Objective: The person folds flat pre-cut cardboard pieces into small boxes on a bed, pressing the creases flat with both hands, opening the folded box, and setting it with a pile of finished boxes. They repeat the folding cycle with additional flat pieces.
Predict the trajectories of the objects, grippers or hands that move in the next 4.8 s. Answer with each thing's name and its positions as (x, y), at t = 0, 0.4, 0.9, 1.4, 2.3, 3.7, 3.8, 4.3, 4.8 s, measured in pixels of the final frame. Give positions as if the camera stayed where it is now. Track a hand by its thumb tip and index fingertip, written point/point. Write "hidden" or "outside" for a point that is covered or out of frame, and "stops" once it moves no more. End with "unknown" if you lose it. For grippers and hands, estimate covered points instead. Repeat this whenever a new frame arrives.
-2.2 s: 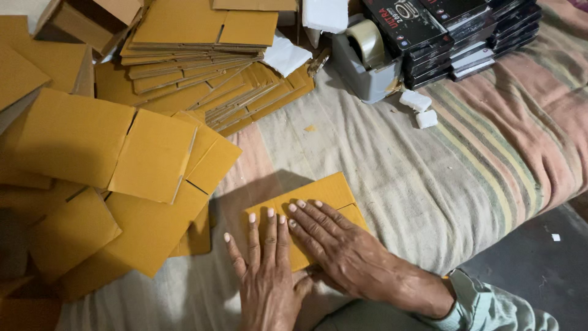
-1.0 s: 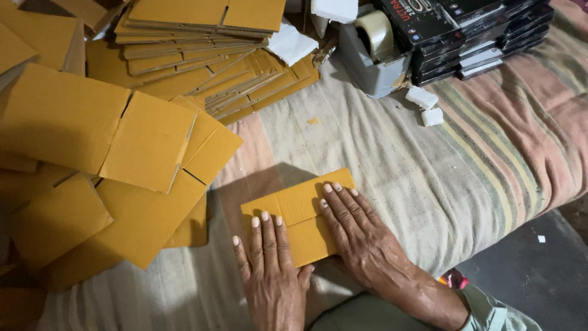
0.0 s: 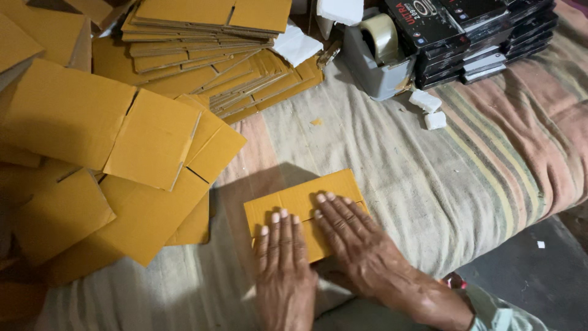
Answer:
left hand: (306, 260)/(290, 217) (305, 252)/(293, 213) (307, 260)/(288, 222) (317, 256)/(294, 222) (320, 268)/(269, 225) (326, 255)/(291, 214) (325, 253)/(290, 212) (288, 206)/(269, 193) (287, 196)/(281, 202)
right hand: (324, 270)/(318, 210) (320, 263)/(314, 212) (315, 310)/(311, 222) (307, 327)/(312, 224) (312, 293)/(328, 207) (302, 306)/(310, 215) (300, 306)/(306, 216) (303, 209)/(303, 178) (293, 200)/(302, 193)

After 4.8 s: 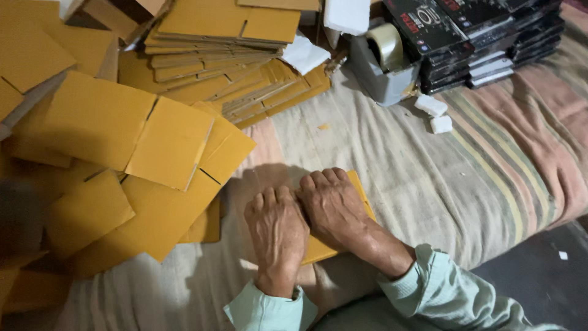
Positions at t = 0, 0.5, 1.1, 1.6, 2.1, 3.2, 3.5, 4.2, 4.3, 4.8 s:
left hand: (294, 197)/(289, 203) (293, 201)/(288, 204) (297, 194)/(289, 199) (300, 203)/(302, 194) (303, 197)/(298, 196) (301, 195)/(288, 201) (304, 205)/(296, 196) (299, 197)/(281, 197) (299, 195)/(278, 189) (297, 196)/(285, 202)
right hand: (299, 201)/(309, 195) (299, 202)/(309, 194) (301, 197)/(317, 191) (305, 207)/(309, 188) (305, 207)/(308, 184) (307, 200)/(320, 190) (306, 211)/(306, 186) (310, 199)/(321, 178) (308, 202)/(319, 178) (304, 199)/(321, 192)

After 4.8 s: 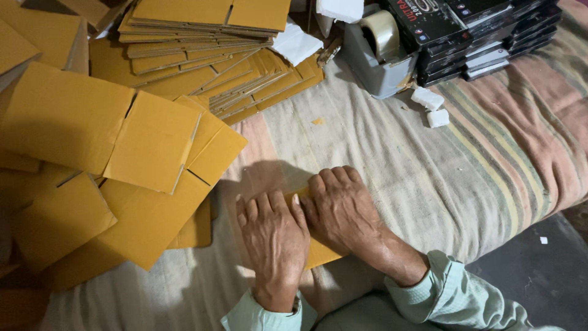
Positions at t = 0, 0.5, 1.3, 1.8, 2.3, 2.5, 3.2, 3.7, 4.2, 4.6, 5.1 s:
left hand: (293, 196)/(280, 203) (294, 197)/(283, 202) (298, 204)/(289, 200) (295, 200)/(287, 202) (294, 197)/(275, 192) (297, 200)/(284, 189) (295, 198)/(277, 191) (295, 198)/(280, 196) (293, 198)/(277, 192) (300, 205)/(286, 186) (299, 202)/(281, 183)
right hand: (300, 199)/(317, 191) (303, 201)/(318, 188) (301, 207)/(305, 187) (299, 206)/(307, 188) (300, 199)/(315, 188) (299, 206)/(306, 185) (302, 198)/(317, 187) (303, 199)/(319, 188) (303, 199)/(319, 186) (304, 200)/(318, 187) (306, 199)/(318, 180)

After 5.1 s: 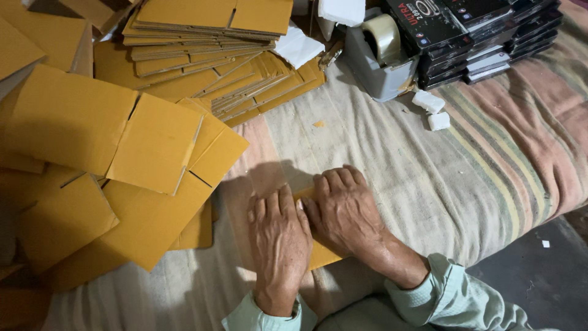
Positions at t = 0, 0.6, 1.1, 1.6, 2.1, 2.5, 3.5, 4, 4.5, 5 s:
left hand: (300, 204)/(282, 185) (297, 200)/(280, 189) (297, 205)/(282, 189) (301, 205)/(292, 185) (298, 206)/(287, 187) (294, 204)/(284, 193) (295, 196)/(282, 205) (325, 247)/(296, 196) (310, 271)/(272, 214) (317, 272)/(284, 213)
right hand: (307, 201)/(320, 183) (302, 208)/(308, 186) (299, 208)/(305, 186) (300, 214)/(301, 184) (301, 212)/(300, 186) (299, 212)/(299, 188) (305, 206)/(316, 179) (323, 268)/(313, 195) (331, 263)/(324, 199) (309, 282)/(304, 217)

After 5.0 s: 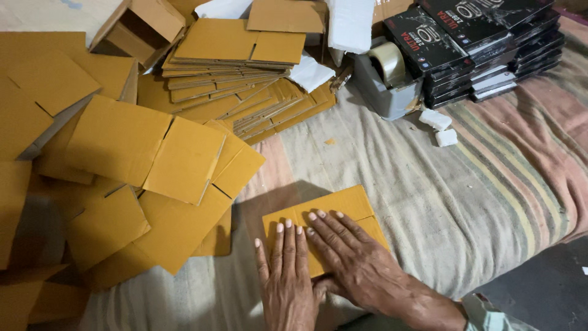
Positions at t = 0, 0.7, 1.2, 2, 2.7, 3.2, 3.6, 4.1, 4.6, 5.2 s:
left hand: (328, 283)/(297, 224) (318, 265)/(285, 229) (312, 252)/(287, 222) (320, 247)/(297, 220) (298, 257)/(280, 231) (294, 258)/(277, 234) (307, 254)/(293, 231) (275, 239)/(274, 221) (274, 264)/(257, 226) (303, 274)/(287, 240)
right hand: (319, 290)/(315, 227) (331, 279)/(340, 207) (329, 270)/(336, 200) (313, 284)/(325, 212) (327, 288)/(337, 212) (328, 284)/(341, 208) (320, 293)/(328, 215) (358, 222)/(363, 191) (353, 233)/(351, 191) (363, 242)/(354, 210)

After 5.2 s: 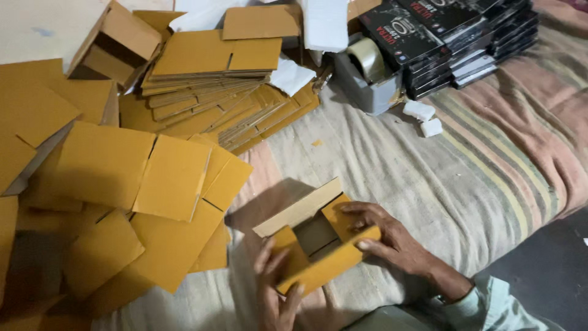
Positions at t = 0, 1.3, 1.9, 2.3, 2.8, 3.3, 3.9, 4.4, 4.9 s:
left hand: (302, 279)/(284, 246) (263, 274)/(267, 233) (260, 268)/(268, 229) (303, 229)/(291, 216) (302, 220)/(291, 219) (302, 221)/(286, 220) (307, 247)/(287, 223) (303, 249)/(281, 223) (301, 251)/(279, 223)
right hand: (358, 241)/(347, 209) (317, 222)/(327, 183) (287, 250)/(291, 213) (305, 228)/(310, 195) (313, 222)/(318, 193) (313, 222)/(318, 193) (317, 246)/(316, 210) (327, 241)/(327, 202) (327, 236)/(327, 197)

